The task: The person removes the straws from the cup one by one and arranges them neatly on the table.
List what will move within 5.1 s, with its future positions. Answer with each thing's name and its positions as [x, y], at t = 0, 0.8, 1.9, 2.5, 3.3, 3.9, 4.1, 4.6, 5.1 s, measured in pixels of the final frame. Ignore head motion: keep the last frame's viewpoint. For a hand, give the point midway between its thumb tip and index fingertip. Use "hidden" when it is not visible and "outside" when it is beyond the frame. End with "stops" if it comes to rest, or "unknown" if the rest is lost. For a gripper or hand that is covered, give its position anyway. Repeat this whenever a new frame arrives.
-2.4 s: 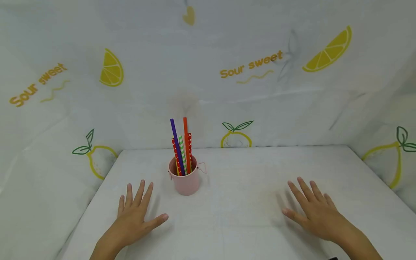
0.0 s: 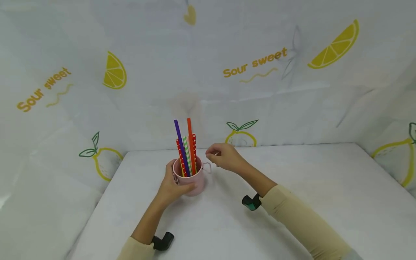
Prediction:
red straw with white hearts: [194, 152] [193, 153] [199, 148] [205, 142] [213, 155] [219, 161] [221, 164] [225, 165] [225, 166]
right hand: [211, 157] [198, 155] [204, 148] [212, 136] [218, 146] [224, 153] [225, 156] [230, 157] [230, 157]

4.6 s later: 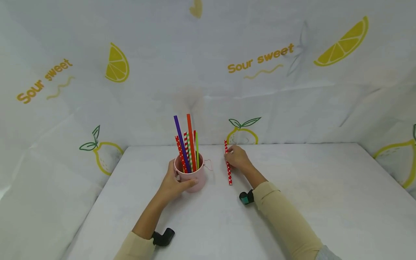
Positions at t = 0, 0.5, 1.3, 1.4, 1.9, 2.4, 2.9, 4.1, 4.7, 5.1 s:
right hand: [231, 155] [232, 154] [231, 155] [230, 155] [230, 156] [227, 156] [208, 153] [182, 168] [184, 168] [185, 163]

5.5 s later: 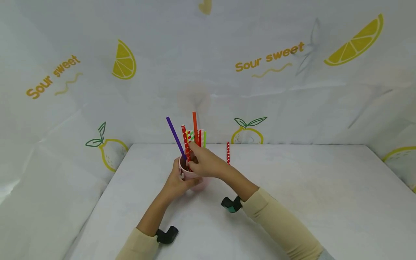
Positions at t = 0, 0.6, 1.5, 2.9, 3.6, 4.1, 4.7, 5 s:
red straw with white dots: [187, 148] [191, 142] [207, 131] [234, 152] [237, 161] [237, 163] [237, 164] [235, 161]
right hand: [192, 161] [195, 152] [208, 135] [239, 150] [242, 157] [242, 161] [241, 161] [240, 156]

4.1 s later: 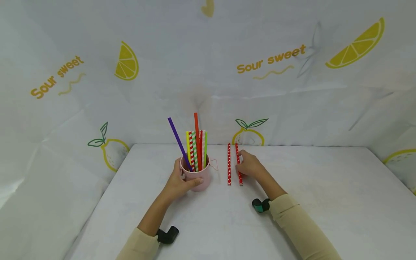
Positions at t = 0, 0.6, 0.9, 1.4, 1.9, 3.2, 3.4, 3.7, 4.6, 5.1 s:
right hand: [242, 162] [242, 162] [241, 157] [222, 152] [209, 151] [194, 156] [192, 155] [191, 155] [188, 154] [188, 159]

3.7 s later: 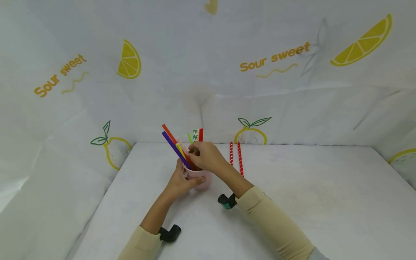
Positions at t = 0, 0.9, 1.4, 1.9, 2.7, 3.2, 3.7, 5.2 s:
pale pink patterned straw: hidden hidden hidden [191, 146] [193, 145] [201, 137] [212, 131] [243, 137]
right hand: [193, 154] [191, 153] [191, 158] [194, 154] [195, 152] [201, 140] [212, 131] [246, 132]

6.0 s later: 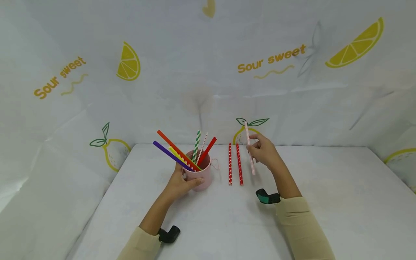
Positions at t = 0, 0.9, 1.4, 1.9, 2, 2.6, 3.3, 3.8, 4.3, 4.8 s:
pale pink patterned straw: [250, 148] [251, 161] [250, 163] stops
right hand: [253, 142] [254, 155] [253, 158] [253, 159] [253, 160] [253, 160] [253, 154] [242, 146] [207, 155] [190, 162]

